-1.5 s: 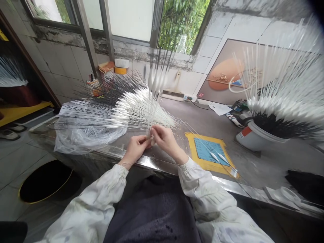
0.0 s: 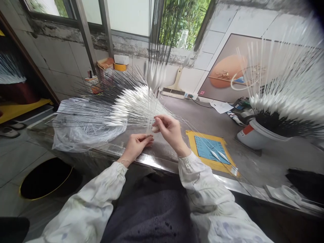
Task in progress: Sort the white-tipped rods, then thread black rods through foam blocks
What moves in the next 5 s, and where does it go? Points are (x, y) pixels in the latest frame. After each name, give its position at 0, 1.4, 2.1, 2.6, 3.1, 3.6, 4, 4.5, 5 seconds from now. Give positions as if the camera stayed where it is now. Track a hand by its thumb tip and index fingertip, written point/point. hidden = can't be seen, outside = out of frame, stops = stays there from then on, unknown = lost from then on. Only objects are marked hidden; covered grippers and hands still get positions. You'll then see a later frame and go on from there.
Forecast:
right hand: (156, 119)/(154, 120) (153, 118)/(153, 122) (158, 120)/(156, 121) (151, 124)/(151, 124) (150, 124)/(150, 127) (156, 120)/(156, 124) (168, 112)/(166, 111) (162, 114)/(164, 114) (152, 123)/(151, 128)

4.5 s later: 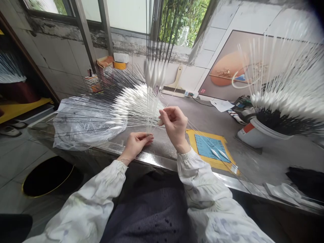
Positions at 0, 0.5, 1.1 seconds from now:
right hand: (162, 112)/(164, 112) (152, 121)/(151, 126) (157, 116)/(157, 116)

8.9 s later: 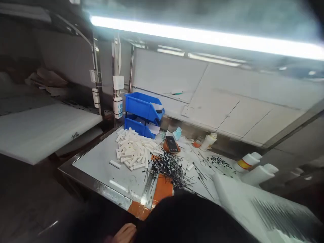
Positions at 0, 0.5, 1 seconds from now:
white foam block on a black rod: hidden (149, 240) outside

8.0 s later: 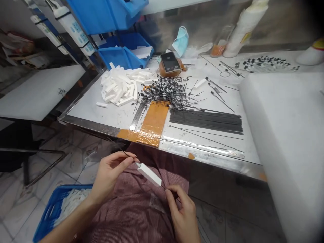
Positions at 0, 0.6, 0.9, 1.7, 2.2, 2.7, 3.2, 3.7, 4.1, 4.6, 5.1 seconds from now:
white foam block on a black rod: (150, 175) (144, 177) (138, 169) (129, 175) (130, 179) (132, 177) (133, 171) (129, 169) (126, 169) (125, 163) (127, 163)
left hand: (133, 157)/(134, 157) (133, 162)/(131, 161) (125, 154)/(125, 155) (108, 157)/(114, 160) (110, 158)/(116, 161) (119, 161)/(118, 161) (111, 154)/(116, 156) (109, 154)/(113, 157) (113, 157)/(113, 157) (107, 150)/(110, 152) (108, 151)/(112, 152)
right hand: (169, 191)/(166, 195) (154, 184)/(150, 184) (155, 181)/(152, 181) (149, 193)/(150, 190) (139, 191)/(144, 182) (142, 182)/(141, 193) (153, 185)/(151, 186) (152, 184)/(150, 184) (135, 176)/(136, 176) (144, 174)/(143, 179) (143, 177)/(144, 177)

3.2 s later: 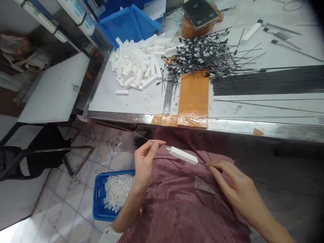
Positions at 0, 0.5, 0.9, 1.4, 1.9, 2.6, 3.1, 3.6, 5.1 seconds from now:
white foam block on a black rod: (184, 156) (180, 154) (178, 155) (171, 148) (172, 149) (165, 147) (172, 150) (171, 148) (163, 153)
left hand: (156, 141)/(162, 143) (154, 142)/(159, 144) (161, 144)/(161, 144) (146, 138)/(151, 139) (148, 138)/(152, 139) (142, 138)/(147, 140) (144, 141)/(149, 143) (145, 141)/(149, 142) (140, 146)/(144, 146)
right hand: (210, 168)/(206, 169) (210, 167)/(205, 168) (189, 161)/(188, 160) (196, 157)/(194, 163) (194, 161)/(195, 160) unknown

